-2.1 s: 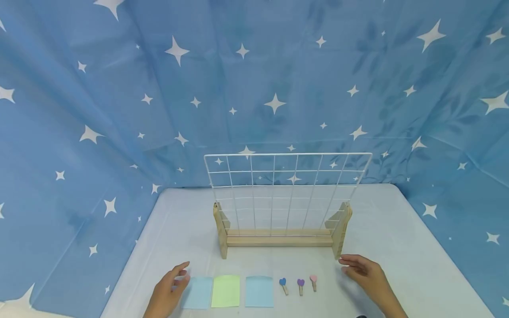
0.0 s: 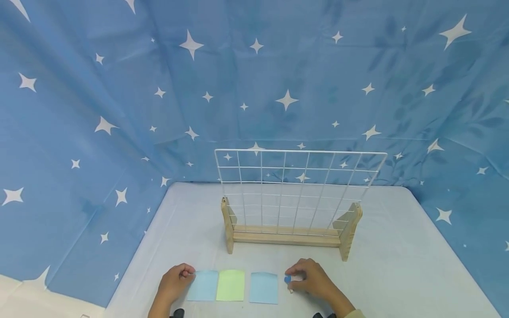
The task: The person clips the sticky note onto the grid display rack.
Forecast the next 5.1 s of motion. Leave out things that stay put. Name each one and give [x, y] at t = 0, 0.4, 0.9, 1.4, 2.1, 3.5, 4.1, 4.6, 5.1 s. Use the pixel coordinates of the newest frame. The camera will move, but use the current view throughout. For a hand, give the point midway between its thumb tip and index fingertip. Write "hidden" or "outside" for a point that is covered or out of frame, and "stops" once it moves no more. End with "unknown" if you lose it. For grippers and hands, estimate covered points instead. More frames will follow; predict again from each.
light blue sticky note: [202, 285] [199, 287] [196, 281] [200, 272] [207, 263] [220, 248] [224, 244] [227, 241] [231, 237]
blue heart clothespin: [289, 283] [294, 281] [300, 267] [302, 256] [301, 249] [296, 233] [292, 227] [290, 222] [287, 217]
left hand: [197, 276] [191, 278] [190, 271] [192, 262] [197, 255] [210, 239] [214, 234] [217, 232] [221, 227]
right hand: [291, 284] [297, 282] [304, 267] [305, 257] [304, 248] [299, 232] [296, 225] [294, 221] [291, 216]

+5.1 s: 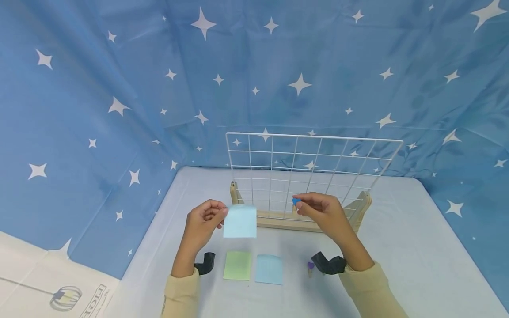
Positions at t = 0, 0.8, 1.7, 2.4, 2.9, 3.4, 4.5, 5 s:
light blue sticky note: [240, 222] [248, 216] [252, 211] [253, 207] [255, 201] [258, 195] [260, 178] [260, 175]
blue heart clothespin: [296, 204] [290, 200] [285, 193] [281, 189] [283, 186] [283, 182] [281, 170] [281, 167]
left hand: [230, 212] [237, 205] [242, 199] [245, 194] [246, 188] [248, 183] [250, 168] [251, 164]
right hand: [300, 204] [295, 198] [289, 192] [286, 187] [288, 184] [288, 179] [288, 168] [287, 165]

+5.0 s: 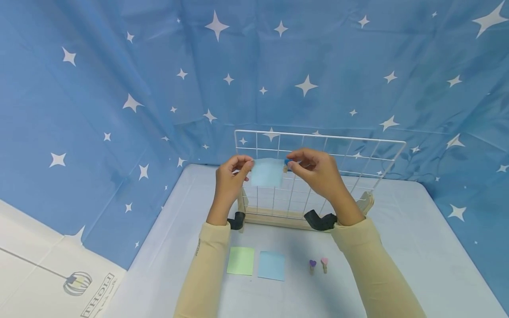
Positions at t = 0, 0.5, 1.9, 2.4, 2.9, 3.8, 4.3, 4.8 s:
light blue sticky note: [266, 172] [267, 168] [266, 163] stops
blue heart clothespin: [286, 164] [284, 161] [278, 149] [273, 146] [268, 146] stops
left hand: [257, 162] [257, 158] [257, 153] [256, 151] [257, 150] [255, 152] [252, 159] [252, 172]
right hand: [292, 163] [291, 159] [286, 146] [280, 142] [273, 142] [282, 147] [285, 160] [293, 171]

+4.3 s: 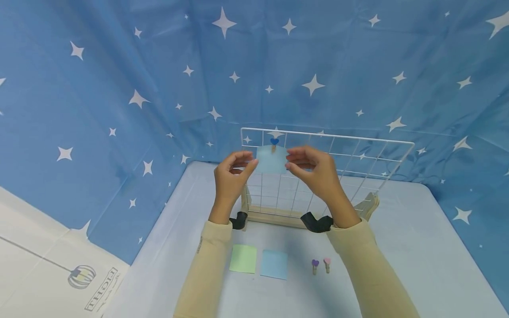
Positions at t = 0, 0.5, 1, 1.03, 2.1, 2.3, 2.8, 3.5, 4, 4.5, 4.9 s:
left hand: [258, 158] [258, 171] [259, 185] [259, 185] [255, 203] [253, 206] [250, 216] [248, 224] [247, 228] [246, 234] [245, 238]
right hand: [292, 159] [300, 171] [308, 182] [308, 182] [318, 202] [319, 205] [321, 212] [327, 222] [326, 228] [325, 235] [326, 239]

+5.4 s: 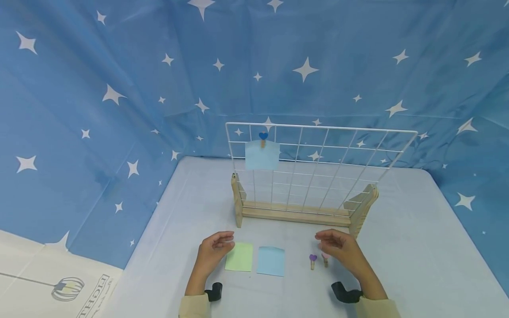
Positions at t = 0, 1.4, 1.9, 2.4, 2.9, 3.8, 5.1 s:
light green sticky note: [239, 257] [239, 257] [240, 256] [238, 252] [236, 248] [241, 249] [249, 243]
purple heart clothespin: [313, 261] [313, 261] [313, 261] [313, 253] [320, 239] [322, 240] [327, 231]
right hand: [322, 242] [315, 258] [317, 262] [320, 257] [324, 239] [326, 238] [331, 231]

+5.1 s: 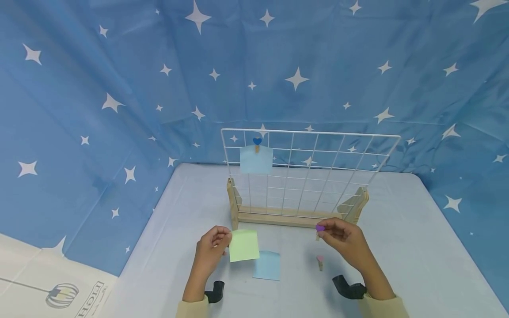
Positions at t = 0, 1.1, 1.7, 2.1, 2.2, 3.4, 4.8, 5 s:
light green sticky note: [244, 246] [254, 237] [262, 233] [270, 228] [270, 226] [280, 211] [286, 200] [287, 198]
purple heart clothespin: [320, 231] [322, 225] [322, 221] [324, 218] [324, 217] [320, 201] [322, 192] [323, 189]
left hand: [235, 234] [244, 226] [253, 220] [260, 215] [261, 214] [270, 197] [276, 188] [278, 185]
right hand: [324, 232] [327, 226] [328, 222] [329, 220] [329, 219] [326, 201] [327, 191] [328, 189]

